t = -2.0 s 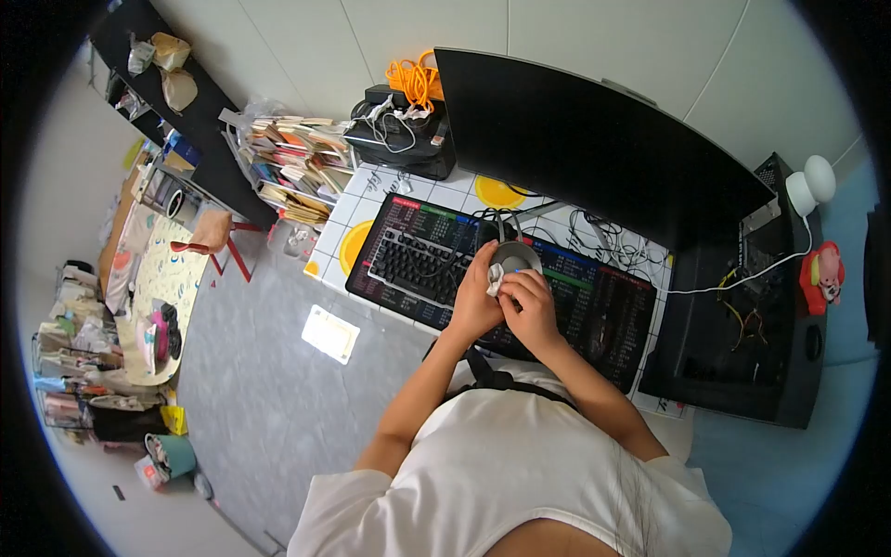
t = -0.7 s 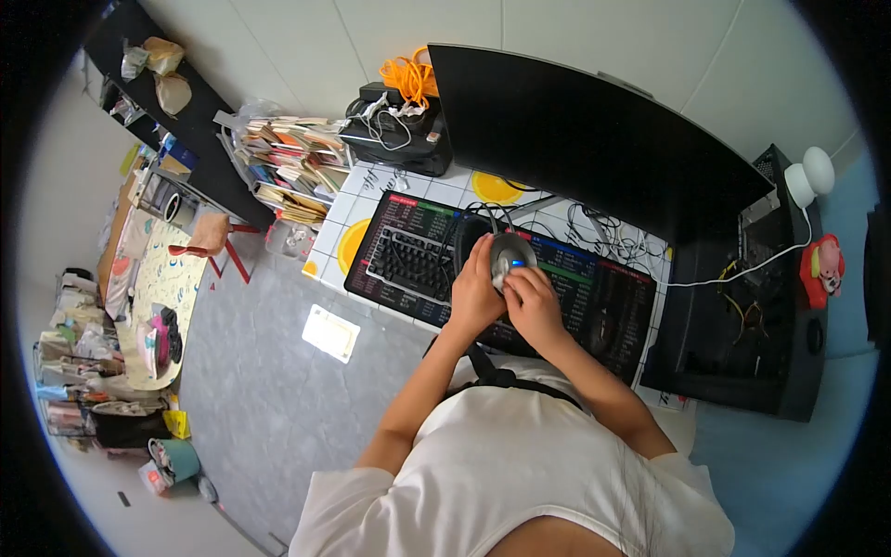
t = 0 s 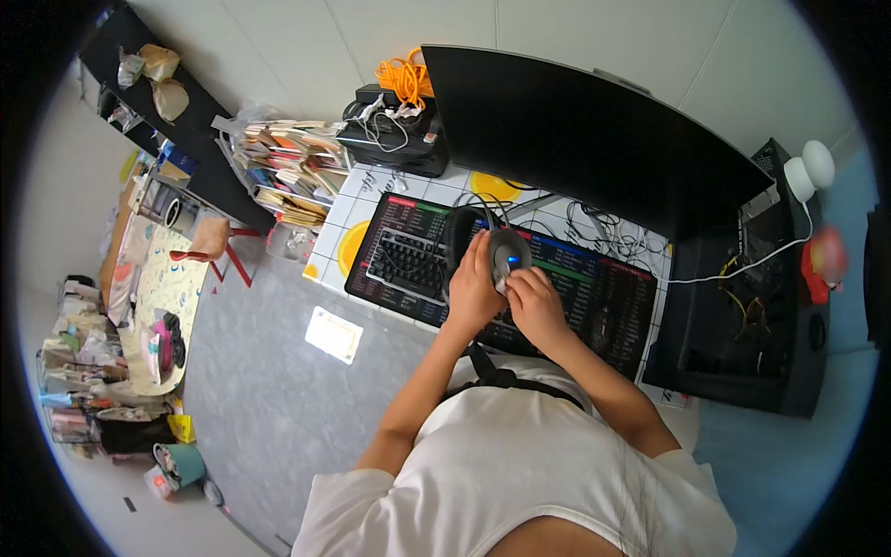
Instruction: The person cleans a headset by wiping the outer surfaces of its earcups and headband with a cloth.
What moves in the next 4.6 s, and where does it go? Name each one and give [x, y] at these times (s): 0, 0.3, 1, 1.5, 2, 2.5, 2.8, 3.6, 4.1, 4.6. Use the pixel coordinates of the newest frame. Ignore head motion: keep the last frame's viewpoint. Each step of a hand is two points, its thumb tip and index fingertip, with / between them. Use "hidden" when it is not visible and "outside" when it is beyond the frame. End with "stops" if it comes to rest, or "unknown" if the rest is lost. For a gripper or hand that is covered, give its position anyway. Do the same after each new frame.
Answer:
small white cleaning cloth: [503, 283] [501, 280] [516, 265] [520, 269] [524, 273] [518, 283] [496, 291] [527, 290] [527, 275] [528, 271]
left hand: [506, 280]/[492, 234] [504, 279]/[489, 233] [516, 285]/[480, 230] [524, 288]/[486, 233] [528, 293]/[490, 237] [526, 290]/[492, 238] [518, 283]/[490, 239] [527, 295]/[494, 239] stops
right hand: [512, 290]/[511, 282] [510, 287]/[509, 279] [524, 284]/[527, 277] [533, 290]/[529, 276] [541, 294]/[535, 278] [541, 301]/[530, 286] [515, 303]/[501, 288] [543, 297]/[530, 284] [534, 287]/[539, 277] [535, 282]/[540, 278]

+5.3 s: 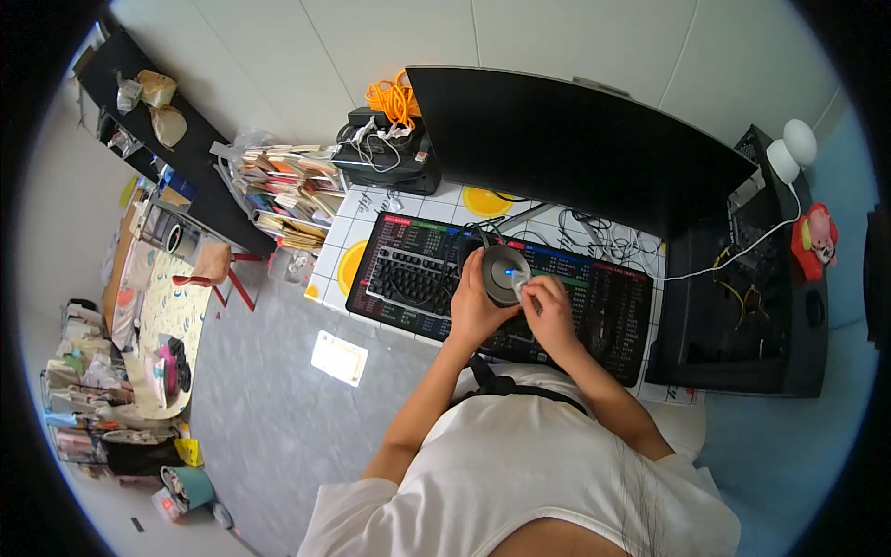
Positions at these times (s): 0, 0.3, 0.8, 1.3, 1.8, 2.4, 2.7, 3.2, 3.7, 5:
gray and black headset: [501, 269] [506, 270] [511, 274] [506, 273] [498, 272] [502, 268] [503, 267] [497, 267] [497, 272] [476, 263]
small white cleaning cloth: [521, 284] [508, 295] [536, 265] [533, 266] [524, 283] [524, 282] [526, 281] [526, 280] [528, 284] [513, 267]
left hand: [520, 302]/[484, 249] [516, 301]/[486, 252] [528, 308]/[496, 251] [527, 307]/[494, 252] [518, 305]/[485, 252] [519, 302]/[490, 245] [520, 298]/[494, 242] [518, 300]/[490, 244] [517, 304]/[487, 251] [492, 300]/[468, 239]
right hand: [525, 294]/[531, 291] [515, 307]/[516, 301] [538, 279]/[547, 275] [536, 284]/[541, 282] [523, 301]/[528, 297] [522, 298]/[528, 293] [524, 298]/[531, 292] [521, 293]/[529, 292] [521, 297]/[528, 296] [509, 282]/[517, 275]

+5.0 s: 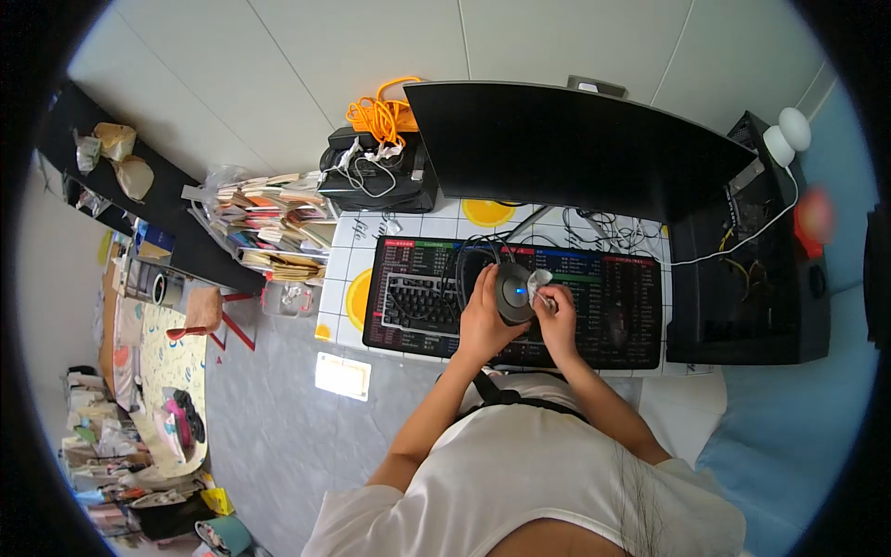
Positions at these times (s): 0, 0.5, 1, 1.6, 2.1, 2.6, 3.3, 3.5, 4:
gray and black headset: [508, 288] [499, 287] [504, 282] [499, 271] [495, 288] [495, 295] [506, 293] [505, 285] [503, 295]
small white cleaning cloth: [539, 283] [528, 282] [529, 268] [520, 258] [510, 255] [517, 268] [500, 256] [524, 255] [503, 263]
left hand: [527, 322]/[497, 266] [516, 324]/[486, 265] [519, 320]/[495, 258] [513, 310]/[486, 249] [511, 327]/[488, 264] [512, 332]/[491, 272] [518, 328]/[482, 255] stops
right hand: [538, 299]/[544, 290] [527, 295]/[533, 290] [530, 281]/[535, 278] [520, 271]/[529, 272] [510, 268]/[514, 268] [519, 284]/[524, 281] [503, 274]/[506, 262] [519, 272]/[526, 264] [502, 278]/[506, 265]

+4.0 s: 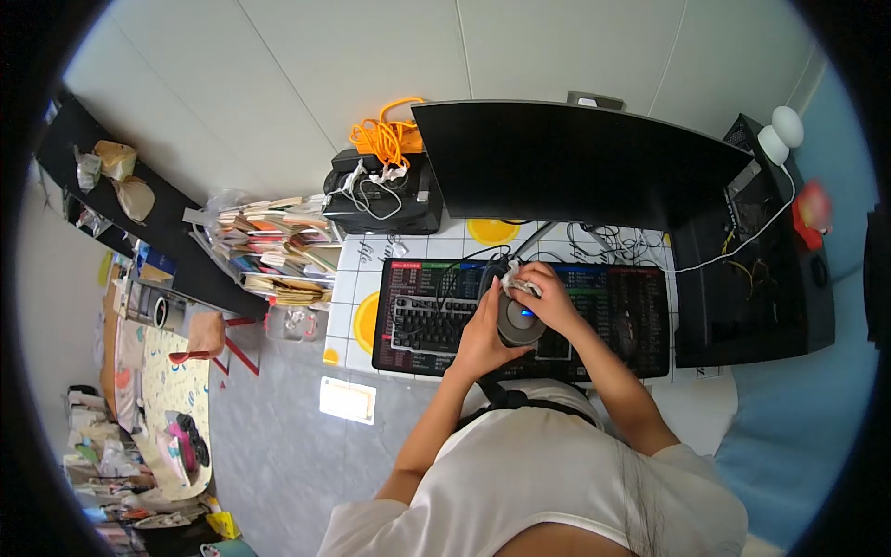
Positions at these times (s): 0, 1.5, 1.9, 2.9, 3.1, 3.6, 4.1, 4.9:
gray and black headset: [517, 312] [508, 305] [515, 314] [516, 312] [511, 306] [507, 298] [495, 291] [499, 295]
small white cleaning cloth: [514, 280] [537, 292] [513, 281] [514, 282] [528, 275] [541, 289] [513, 301] [488, 309]
left hand: [530, 347]/[496, 277] [524, 344]/[493, 273] [525, 349]/[495, 277] [528, 348]/[499, 275] [525, 345]/[492, 273] [522, 335]/[489, 268] [517, 324]/[472, 264] [516, 329]/[464, 269]
right hand: [514, 296]/[517, 282] [537, 297]/[537, 290] [515, 298]/[519, 281] [513, 297]/[521, 281] [523, 288]/[531, 285] [535, 295]/[535, 302] [520, 316]/[522, 294] [502, 328]/[494, 306]

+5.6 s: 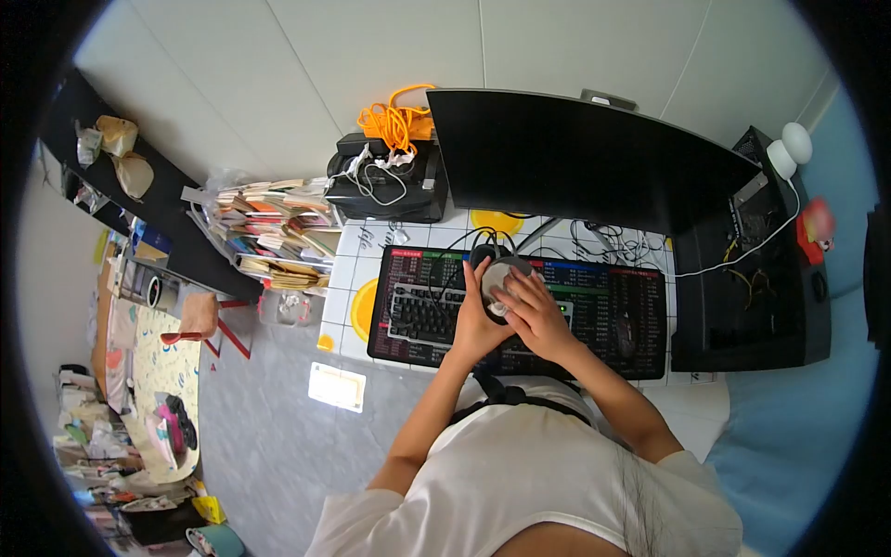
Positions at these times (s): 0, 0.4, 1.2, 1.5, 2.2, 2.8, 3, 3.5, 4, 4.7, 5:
gray and black headset: [503, 283] [512, 282] [502, 280] [499, 272] [505, 289] [493, 292] [490, 288] [492, 287] [487, 283] [507, 304] [513, 299]
small white cleaning cloth: [500, 301] [519, 275] [488, 269] [490, 272] [510, 257] [516, 277] [505, 272] [501, 269] [509, 273] [539, 313] [549, 302]
left hand: [525, 315]/[463, 256] [525, 321]/[490, 255] [530, 312]/[506, 265] [517, 297]/[492, 261] [531, 328]/[503, 269] [505, 322]/[491, 287] [503, 314]/[486, 277] [500, 313]/[469, 266] [506, 318]/[492, 271] [505, 322]/[473, 267] [512, 316]/[481, 260]
right hand: [509, 316]/[497, 292] [512, 312]/[521, 268] [504, 301]/[491, 284] [499, 305]/[483, 289] [518, 280]/[512, 268] [513, 294]/[514, 273] [505, 297]/[505, 273] [511, 285]/[515, 270] [526, 286]/[523, 278] [524, 294]/[534, 288] [538, 279]/[544, 273]

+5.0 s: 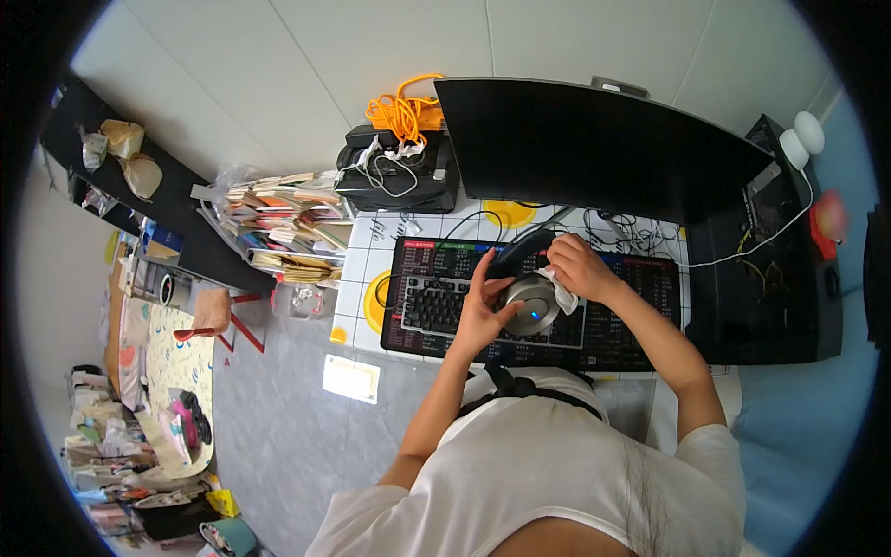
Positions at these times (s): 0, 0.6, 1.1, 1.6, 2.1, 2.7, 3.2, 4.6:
gray and black headset: [526, 290] [531, 290] [528, 283] [546, 287] [547, 280] [546, 275] [538, 276] [527, 270]
small white cleaning cloth: [562, 292] [552, 269] [559, 269] [571, 275] [545, 274] [565, 274] [554, 267] [543, 251]
left hand: [525, 307]/[493, 251] [528, 304]/[497, 252] [522, 293]/[493, 256] [555, 326]/[538, 263] [564, 326]/[540, 271] [562, 310]/[529, 257] [563, 310]/[520, 261] [547, 303]/[507, 245]
right hand: [551, 270]/[558, 264] [556, 254]/[559, 254] [559, 277]/[556, 268] [563, 279]/[561, 268] [559, 281]/[555, 266] [574, 275]/[574, 258] [567, 280]/[568, 262] [551, 269]/[550, 253]

